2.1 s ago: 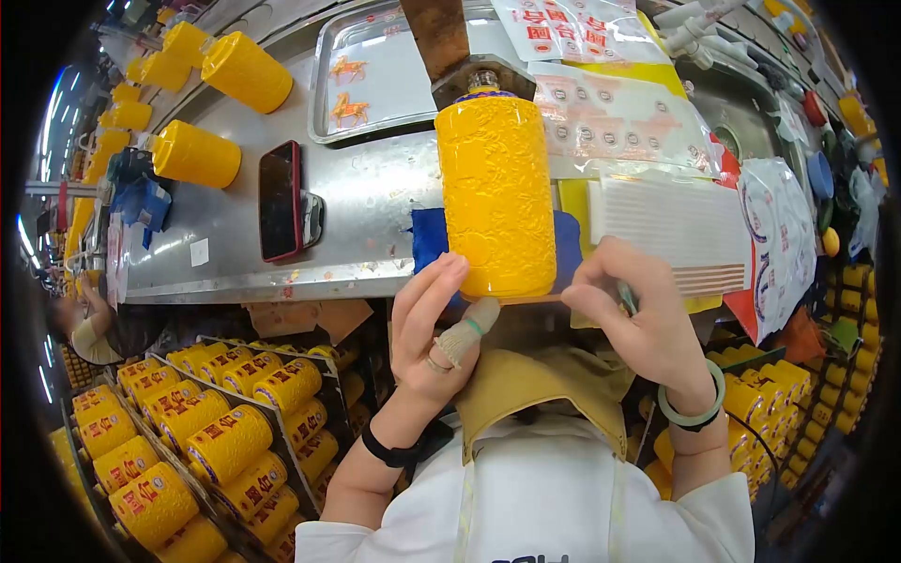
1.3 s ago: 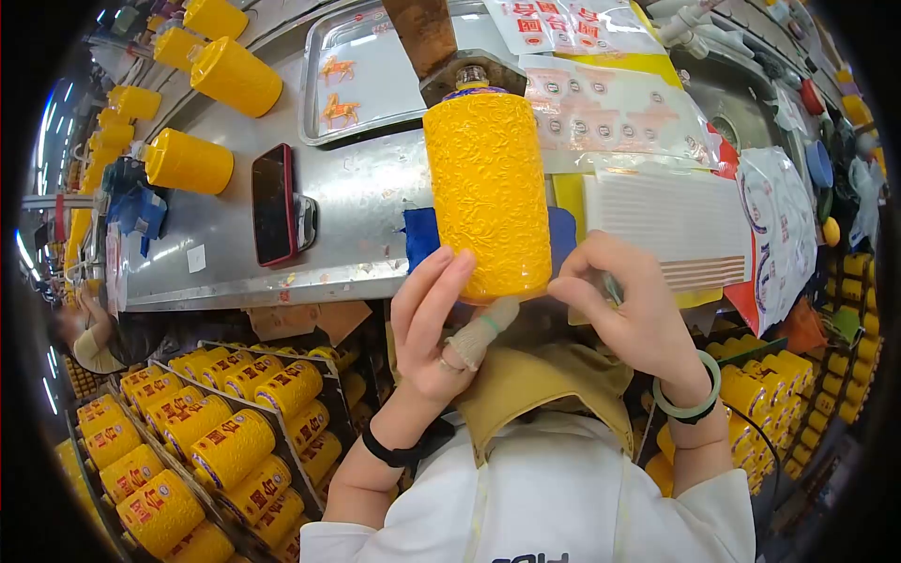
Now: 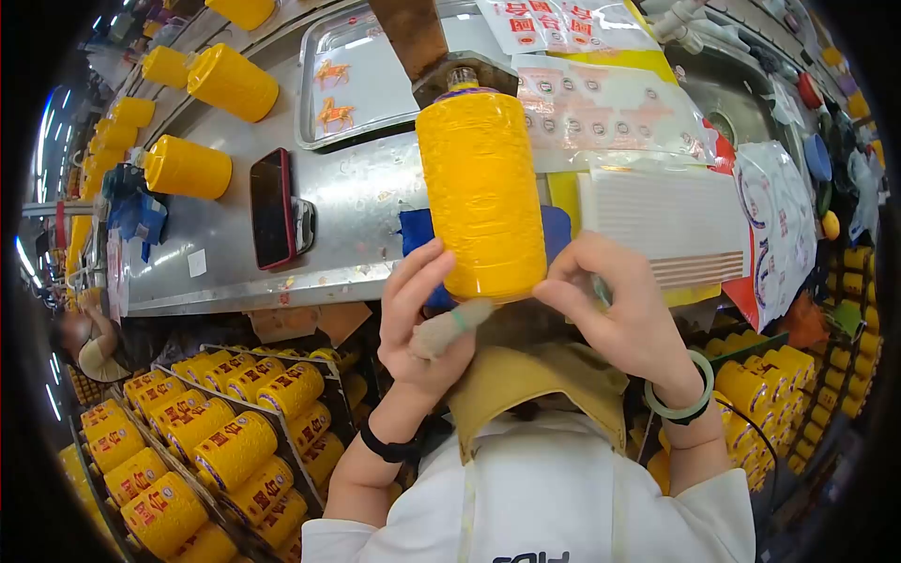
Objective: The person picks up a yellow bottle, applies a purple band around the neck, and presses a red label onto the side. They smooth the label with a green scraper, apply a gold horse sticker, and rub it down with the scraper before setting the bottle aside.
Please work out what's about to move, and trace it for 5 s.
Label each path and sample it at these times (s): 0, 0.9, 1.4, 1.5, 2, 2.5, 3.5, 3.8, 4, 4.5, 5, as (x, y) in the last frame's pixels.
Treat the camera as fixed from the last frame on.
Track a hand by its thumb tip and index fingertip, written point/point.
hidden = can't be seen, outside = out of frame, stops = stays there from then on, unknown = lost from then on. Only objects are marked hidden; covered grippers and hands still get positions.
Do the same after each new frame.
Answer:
green and black scraper: (600, 290) (590, 295) (583, 279) (588, 278) (584, 281) (647, 274) (611, 264) (680, 140) hidden hidden hidden
red character label: hidden hidden hidden hidden hidden hidden hidden hidden hidden (580, 26) (623, 29)
left hand: (484, 292)/(480, 274) (475, 298)/(471, 283) (481, 289)/(455, 268) (482, 289)/(459, 268) (478, 300)/(490, 299) (488, 307)/(501, 298) (509, 296)/(530, 292) (502, 282)/(478, 242) (500, 277)/(479, 237) (486, 278)/(481, 245) (487, 274)/(482, 247)
right hand: (544, 292)/(559, 284) (536, 293)/(555, 289) (531, 286)/(547, 266) (530, 285)/(546, 265) (533, 285)/(543, 274) (639, 229)/(608, 242) (571, 248)/(557, 243) (649, 127)/(647, 121) (633, 76)/(624, 64) (629, 33)/(618, 22) (669, 63)/(650, 45)

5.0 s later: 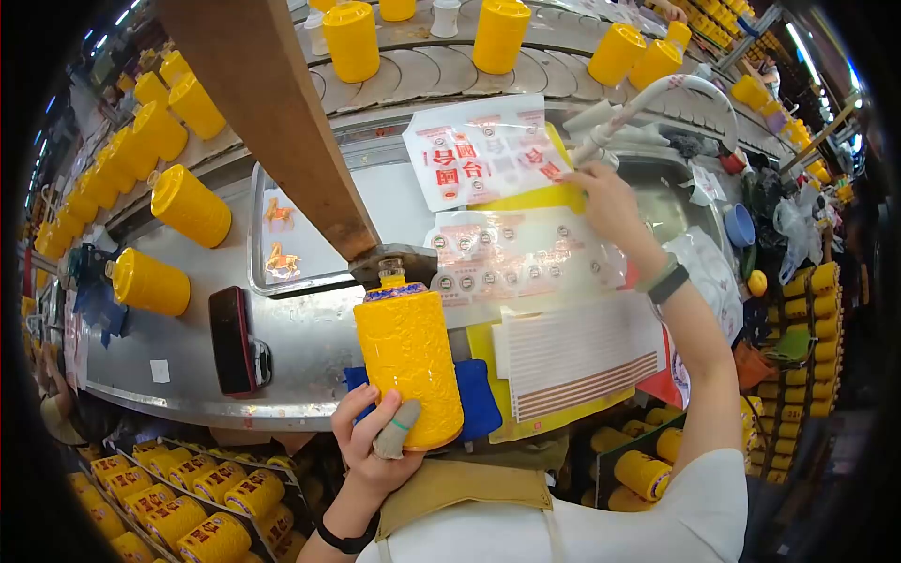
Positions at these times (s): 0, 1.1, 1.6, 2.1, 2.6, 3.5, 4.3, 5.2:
green and black scraper: hidden hidden (549, 354) (435, 268) (451, 290) hidden (482, 334) (473, 338)
red character label: (542, 162) (609, 202) (454, 362) (421, 349) (419, 354) (438, 344) (421, 362) (422, 363)
left hand: (418, 422)/(412, 407) (414, 429)/(376, 392) (414, 426)/(361, 368) (423, 387)/(377, 316) (418, 382)/(375, 313) (393, 349)/(368, 296) (386, 346)/(362, 288) (389, 345)/(360, 287)
right hand: (583, 193)/(566, 177) (621, 203)/(626, 196) (493, 351)/(466, 351) (412, 280)/(403, 262) (394, 312)/(409, 287) (475, 300)/(446, 281) (430, 336)/(433, 291) (417, 344)/(429, 288)

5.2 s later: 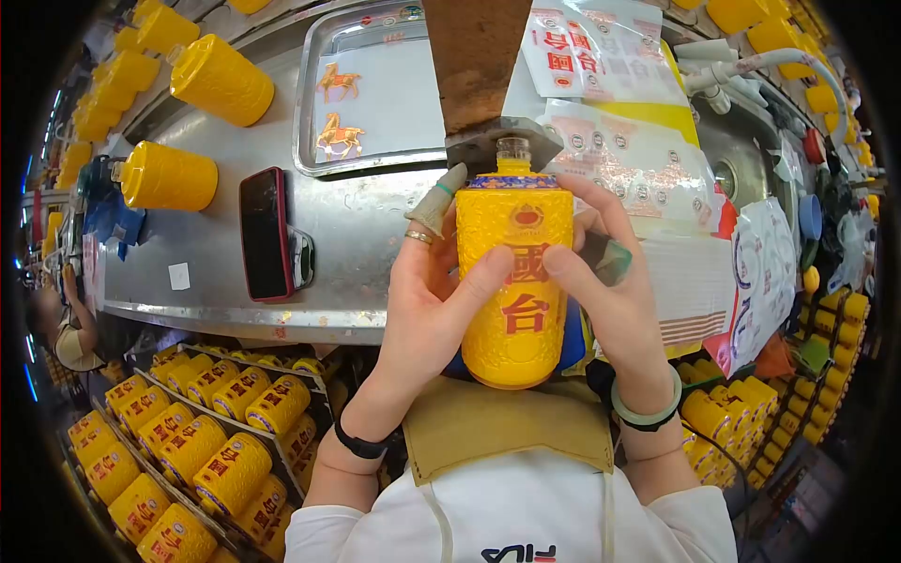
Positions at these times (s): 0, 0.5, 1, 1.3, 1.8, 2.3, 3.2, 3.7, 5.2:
green and black scraper: (611, 262) (613, 261) (618, 231) (609, 223) (610, 229) (610, 225) (541, 189) (604, 250) (598, 296)
left hand: (508, 255)/(464, 171) (506, 252)/(464, 172) (524, 268)/(466, 172) (525, 270)/(466, 173) (510, 223)/(477, 163) (507, 222)/(475, 161) (503, 247)/(458, 166) (513, 254)/(464, 174) unknown
right hand: (541, 258)/(559, 187) (542, 256)/(559, 184) (546, 226)/(557, 177) (532, 219)/(548, 186) (539, 223)/(551, 182) (539, 225)/(552, 183) (582, 174)/(541, 143) (537, 258)/(556, 187) (533, 313)/(566, 214)

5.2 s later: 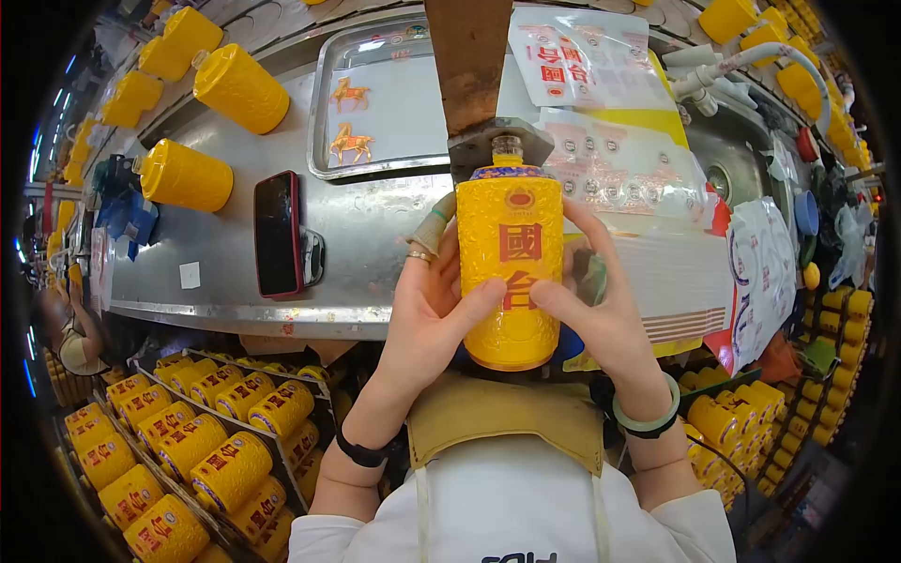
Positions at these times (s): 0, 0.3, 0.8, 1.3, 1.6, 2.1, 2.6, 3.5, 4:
green and black scraper: (590, 277) (592, 276) (616, 259) (606, 240) (603, 223) (534, 360) (618, 257) (580, 269) (588, 225)
right hand: (528, 292)/(558, 205) (529, 292)/(560, 205) (557, 277)/(575, 200) (621, 226)/(612, 163) (617, 225)/(611, 151) (541, 403)/(524, 408) (625, 251)/(648, 209) (528, 288)/(558, 234) (601, 217)/(600, 167)

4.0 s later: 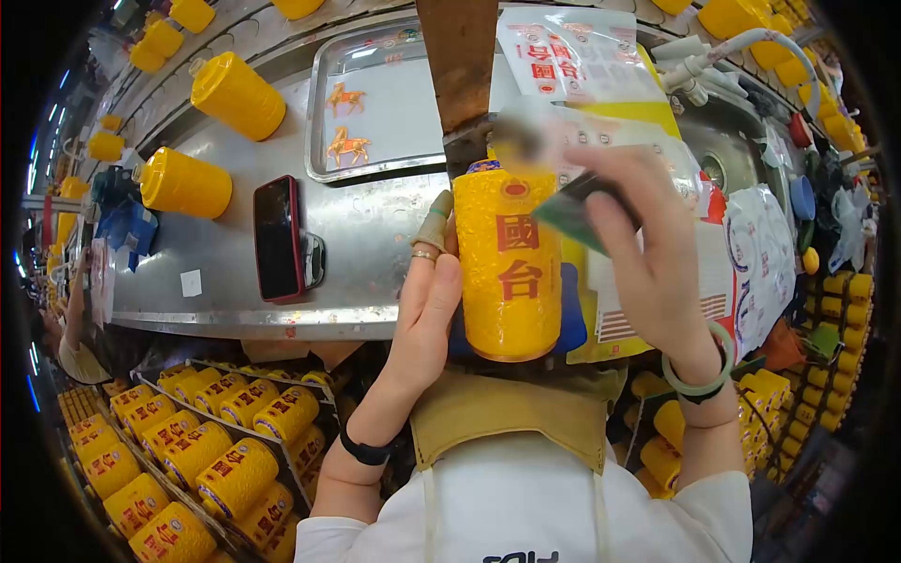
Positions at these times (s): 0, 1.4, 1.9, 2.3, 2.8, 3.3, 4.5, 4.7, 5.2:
green and black scraper: (583, 211) (591, 255) (588, 249) (589, 248) (582, 257) (500, 270) (605, 213) (584, 219) (561, 194)
red character label: (517, 245) (497, 245) (496, 245) (496, 244) (494, 245) (529, 237) (522, 245) stops
left hand: (453, 254)/(456, 194) (517, 331)/(498, 262) (518, 334)/(500, 263) (528, 341)/(515, 271) (530, 333)/(468, 249) (522, 330)/(456, 244) (534, 309)/(517, 222) (475, 266)/(462, 213) (470, 180)/(473, 155)
right hand: (595, 203)/(591, 154) (540, 280)/(556, 197) (542, 260)/(554, 197) (545, 256)/(553, 197) (594, 252)/(595, 211) (534, 270)/(518, 238) (617, 201)/(612, 172) (589, 203)/(584, 172) (575, 202)/(559, 145)

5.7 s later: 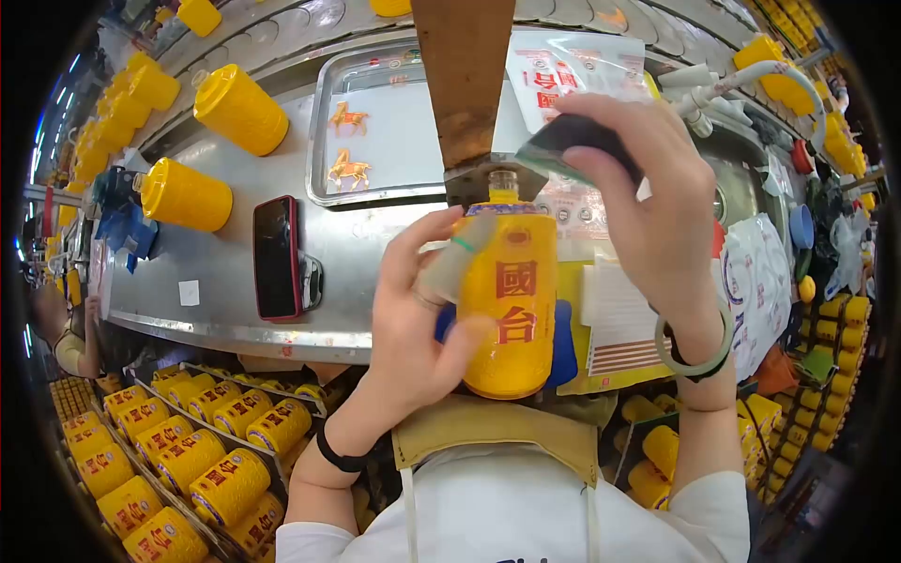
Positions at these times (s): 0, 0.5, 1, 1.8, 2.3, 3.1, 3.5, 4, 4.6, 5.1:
yellow embossed bottle: (507, 298) (506, 297) (505, 297) (507, 302) (506, 299) (507, 298) (505, 297) (507, 298) (521, 311) (523, 307)
green and black scraper: (574, 151) (556, 216) (530, 220) (659, 267) (623, 281) (609, 285) (611, 282) (610, 276) (718, 230) (708, 185)
left hand: (481, 300)/(470, 229) (497, 322)/(483, 260) (423, 298)/(431, 231) (522, 380)/(495, 295) (536, 370)/(519, 301) (537, 350)/(508, 270) (522, 369)/(511, 302) (513, 379)/(481, 301) (468, 423)/(453, 293) (473, 400)/(457, 293)
right hand: (575, 168)/(557, 124) (576, 215)/(556, 168) (541, 284)/(522, 260) (658, 273)/(686, 244) (631, 283)/(653, 252) (618, 283)/(637, 253) (620, 279)/(637, 250) (609, 285)/(621, 256) (685, 226)/(692, 201) (690, 188)/(691, 178)

